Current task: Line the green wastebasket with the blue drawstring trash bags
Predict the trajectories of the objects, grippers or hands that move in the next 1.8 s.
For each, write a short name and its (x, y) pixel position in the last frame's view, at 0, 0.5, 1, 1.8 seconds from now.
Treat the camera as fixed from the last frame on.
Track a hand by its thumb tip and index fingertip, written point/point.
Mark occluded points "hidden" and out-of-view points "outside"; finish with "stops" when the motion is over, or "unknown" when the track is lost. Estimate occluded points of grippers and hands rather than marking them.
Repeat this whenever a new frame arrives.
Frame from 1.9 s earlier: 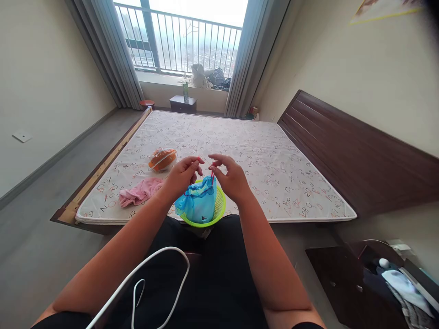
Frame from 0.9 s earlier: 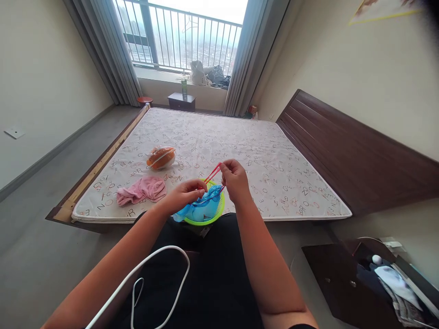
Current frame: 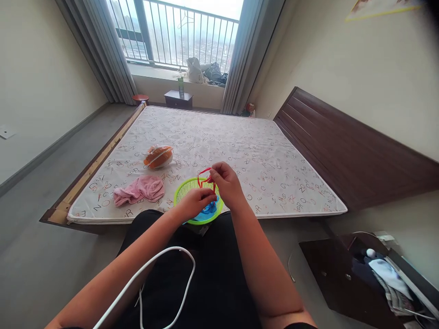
blue drawstring trash bag: (204, 211) (198, 210) (190, 209) (202, 211)
left hand: (218, 196)/(212, 203) (199, 179)/(196, 184) (200, 185)/(198, 190) (202, 205)/(205, 206)
right hand: (210, 169)/(212, 172) (207, 194)/(208, 195) (196, 212)/(195, 215) (206, 188)/(198, 190)

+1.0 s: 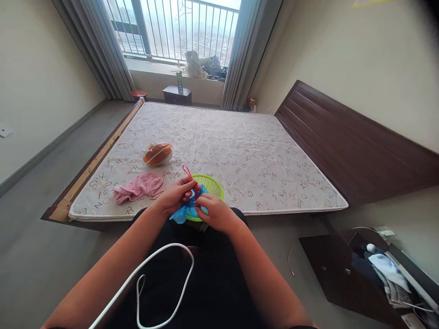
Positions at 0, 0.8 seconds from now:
blue drawstring trash bag: (190, 207) (202, 208)
left hand: (199, 182)/(197, 187) (202, 202)/(205, 203)
right hand: (196, 209)/(195, 213) (205, 185)/(197, 187)

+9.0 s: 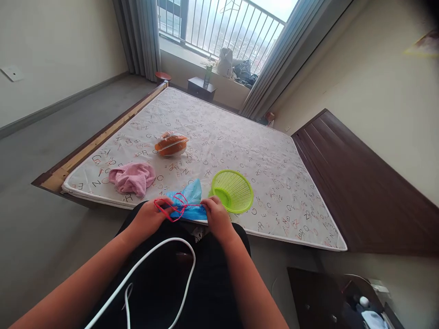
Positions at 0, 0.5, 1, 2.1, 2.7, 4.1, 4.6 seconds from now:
blue drawstring trash bag: (187, 204) (189, 215) (191, 219) (196, 225) (193, 230) (199, 219) (203, 230)
left hand: (177, 206)/(173, 209) (173, 217)/(173, 217) (183, 217)/(184, 214) (193, 219)/(192, 217) (194, 214)/(193, 217) (142, 184)/(140, 176) (174, 226)/(176, 231)
right hand: (204, 204)/(198, 205) (208, 205)/(205, 207) (210, 206)/(208, 202) (206, 216)/(206, 215) (213, 211)/(206, 221) (249, 209)/(241, 220) (255, 202)/(242, 204)

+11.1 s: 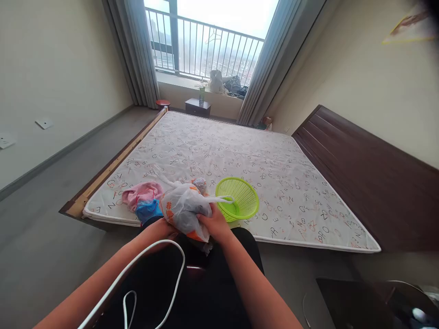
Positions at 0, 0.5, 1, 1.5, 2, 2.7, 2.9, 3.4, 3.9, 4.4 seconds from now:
white plastic shopping bag with orange print: (186, 209) (189, 233) (185, 241) (186, 245) (187, 247) (188, 249) (188, 249) (188, 251) stops
left hand: (175, 232)/(178, 230) (158, 225)/(163, 218) (155, 231)/(163, 224) (159, 238)/(169, 230) (160, 239)/(171, 233) (161, 241)/(172, 233) (161, 241)/(172, 233) (162, 242)/(173, 234) (164, 244)/(175, 234) (168, 248)/(180, 231)
right hand: (197, 214)/(200, 203) (211, 244)/(200, 225) (211, 253)/(198, 232) (212, 259)/(199, 236) stops

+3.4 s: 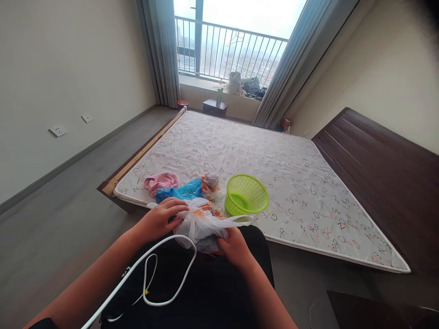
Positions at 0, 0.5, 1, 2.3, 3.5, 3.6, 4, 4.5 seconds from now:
white plastic shopping bag with orange print: (201, 226) (201, 227) (201, 228) (199, 233) (202, 218) (201, 219) (201, 223) (200, 216)
left hand: (180, 215)/(190, 210) (182, 218)/(191, 210) (185, 221)/(196, 209) (188, 222)/(197, 217) (173, 197)/(177, 202) (171, 195)/(176, 200) (173, 198)/(176, 206) (183, 208)/(189, 209)

